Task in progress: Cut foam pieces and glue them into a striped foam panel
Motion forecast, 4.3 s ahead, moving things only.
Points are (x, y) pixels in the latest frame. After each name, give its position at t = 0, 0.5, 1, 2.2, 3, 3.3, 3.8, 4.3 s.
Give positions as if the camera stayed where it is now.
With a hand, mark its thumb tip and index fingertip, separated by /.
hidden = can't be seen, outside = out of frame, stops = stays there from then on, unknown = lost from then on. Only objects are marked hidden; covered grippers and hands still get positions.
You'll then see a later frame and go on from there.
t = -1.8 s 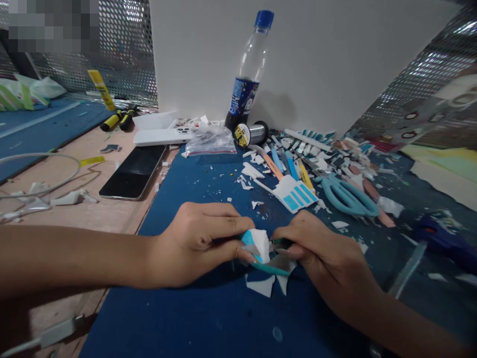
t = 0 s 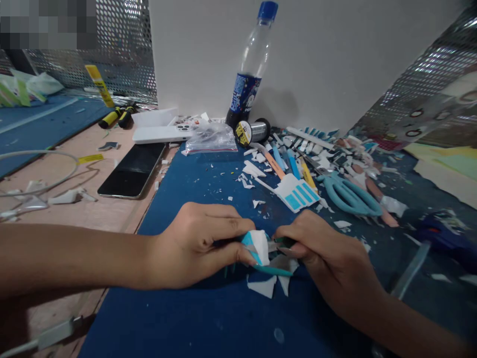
green craft knife: (282, 243) (279, 244) (284, 249) (294, 227) (297, 253) (292, 252) (286, 253) (282, 253)
curved blue and white foam piece: (256, 247) (258, 250) (261, 257) (258, 249) (255, 243) (255, 244) (256, 253) (256, 251)
left hand: (268, 254)/(263, 244) (265, 255)/(262, 243) (263, 262)/(265, 247) (265, 258)/(263, 243) (259, 245)/(269, 240) (263, 245)/(269, 240) (264, 251)/(267, 262) (261, 249)/(277, 243)
right hand: (293, 236)/(275, 241) (288, 241)/(270, 245) (296, 249)/(276, 249) (300, 224)/(283, 232) (291, 232)/(300, 279) (283, 238)/(296, 279) (288, 249)/(309, 289) (285, 250)/(304, 285)

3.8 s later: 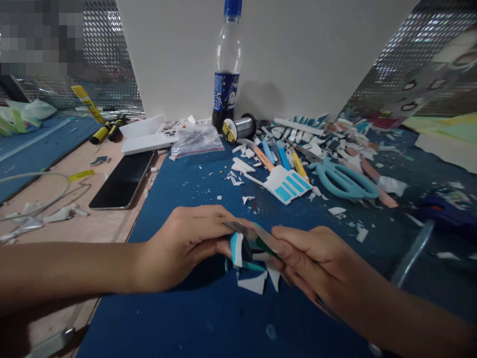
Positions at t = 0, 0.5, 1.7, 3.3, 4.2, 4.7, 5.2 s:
green craft knife: (267, 246) (265, 246) (269, 280) hidden (300, 236) (274, 238) (265, 239)
curved blue and white foam piece: (236, 249) (236, 247) (240, 250) (223, 202) (233, 204) (239, 216) (241, 222)
left hand: (242, 245)/(249, 257) (239, 244)/(257, 236) (239, 250)/(260, 241) (235, 212)/(246, 195) (237, 216)/(246, 193) (238, 232)/(250, 204) (239, 234)/(255, 206)
right hand: (266, 241)/(293, 279) (265, 242)/(289, 276) (258, 257)/(296, 308) unknown

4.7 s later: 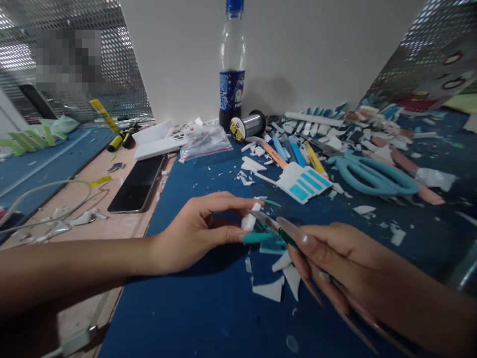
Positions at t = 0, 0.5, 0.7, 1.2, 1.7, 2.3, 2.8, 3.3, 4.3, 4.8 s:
green craft knife: (291, 242) (281, 242) (278, 243) (277, 246) (277, 253) (278, 261) (307, 233) (299, 219) (303, 222) (298, 234)
curved blue and white foam piece: (250, 219) (253, 224) (255, 228) (255, 227) (256, 233) (254, 235) (255, 217) (257, 240) (266, 228) (263, 231)
left hand: (251, 235)/(262, 205) (251, 237)/(268, 208) (250, 240)/(273, 214) (250, 238)/(270, 218) (251, 248)/(268, 224) (246, 242)/(269, 226) (252, 232)/(268, 201) (259, 236)/(270, 230) (258, 233)/(242, 218) (261, 251)/(272, 217)
right hand: (281, 226)/(302, 280) (279, 238)/(312, 285) (276, 241)/(312, 291) (272, 248)/(311, 296) (266, 247)/(311, 297) (267, 256)/(319, 305) (290, 206)/(304, 265) (274, 225)/(275, 240) (270, 223)/(279, 247) (268, 241)/(270, 260)

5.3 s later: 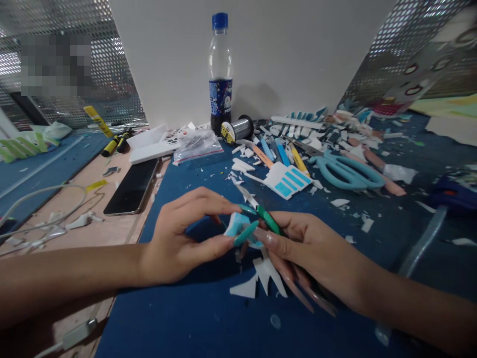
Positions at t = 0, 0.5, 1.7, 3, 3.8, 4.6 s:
green craft knife: (271, 223) (274, 226) (282, 239) (268, 240) (263, 251) (267, 244)
curved blue and white foam piece: (240, 227) (242, 215) (239, 228) (234, 229) (236, 236) (234, 233)
left hand: (238, 238)/(244, 216) (246, 221)/(251, 214) (241, 234)/(250, 219) (237, 230)/(244, 217) (238, 229)/(248, 225) (234, 227)/(246, 220)
right hand: (248, 227)/(251, 244) (250, 235)/(236, 235) (266, 217)/(261, 242) (261, 231)/(275, 268) (254, 243)/(267, 281) (259, 239)/(267, 269)

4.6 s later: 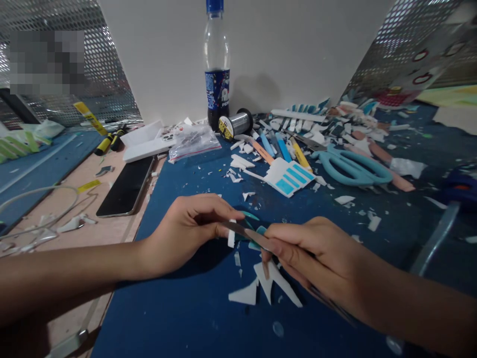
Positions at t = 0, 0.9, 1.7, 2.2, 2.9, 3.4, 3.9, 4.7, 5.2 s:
green craft knife: (268, 247) hidden (279, 212) (279, 221) (290, 211) (295, 218) (300, 224) (307, 206) (301, 231)
curved blue and white foam piece: (232, 235) (230, 231) (241, 239) (245, 238) (244, 226) (238, 223) (240, 226) (236, 215) (229, 199)
left hand: (233, 228)/(245, 221) (233, 226)/(241, 220) (248, 234)/(256, 220) (248, 212)/(252, 218) (232, 230)/(246, 223) (229, 227)/(239, 224) (231, 227)/(238, 230) (226, 222)/(236, 212) (219, 203)/(225, 198)

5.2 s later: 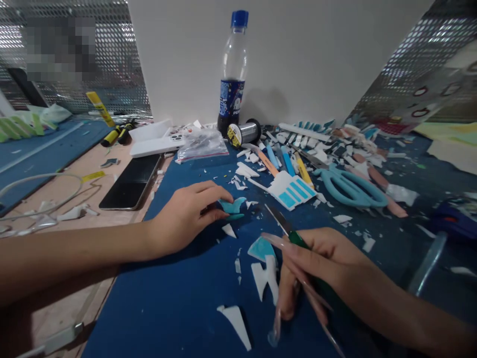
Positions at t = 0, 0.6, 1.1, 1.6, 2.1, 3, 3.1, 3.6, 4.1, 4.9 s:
green craft knife: (302, 246) (324, 220) (273, 197) (273, 197) (273, 197) (273, 197) (273, 197) (273, 197) hidden hidden
curved blue and white foam piece: (233, 206) (223, 199) (221, 203) stops
blue triangular foam piece: (261, 249) (261, 249) (261, 249) (260, 237) (253, 230) (249, 242) (246, 241) (241, 241) stops
white foam scraps: (259, 286) (259, 286) (252, 270) (244, 258) (169, 174) (184, 190) stops
left hand: (223, 209)/(230, 205) (219, 200)/(231, 183) (259, 332)/(268, 253) (237, 259)/(238, 258) (188, 187)/(189, 195) (238, 253)/(262, 226) (236, 248)/(260, 218) (234, 243)/(246, 215) (235, 190)/(227, 177) (253, 147)/(253, 146)
right hand: (267, 237)/(288, 303) (289, 197)/(305, 219) (286, 222)/(278, 200) (274, 251)/(257, 230) (277, 245)/(257, 232) (317, 203)/(304, 181) (332, 189)/(324, 162) (290, 213)/(281, 189) (289, 223)/(277, 201) (288, 224)/(276, 210)

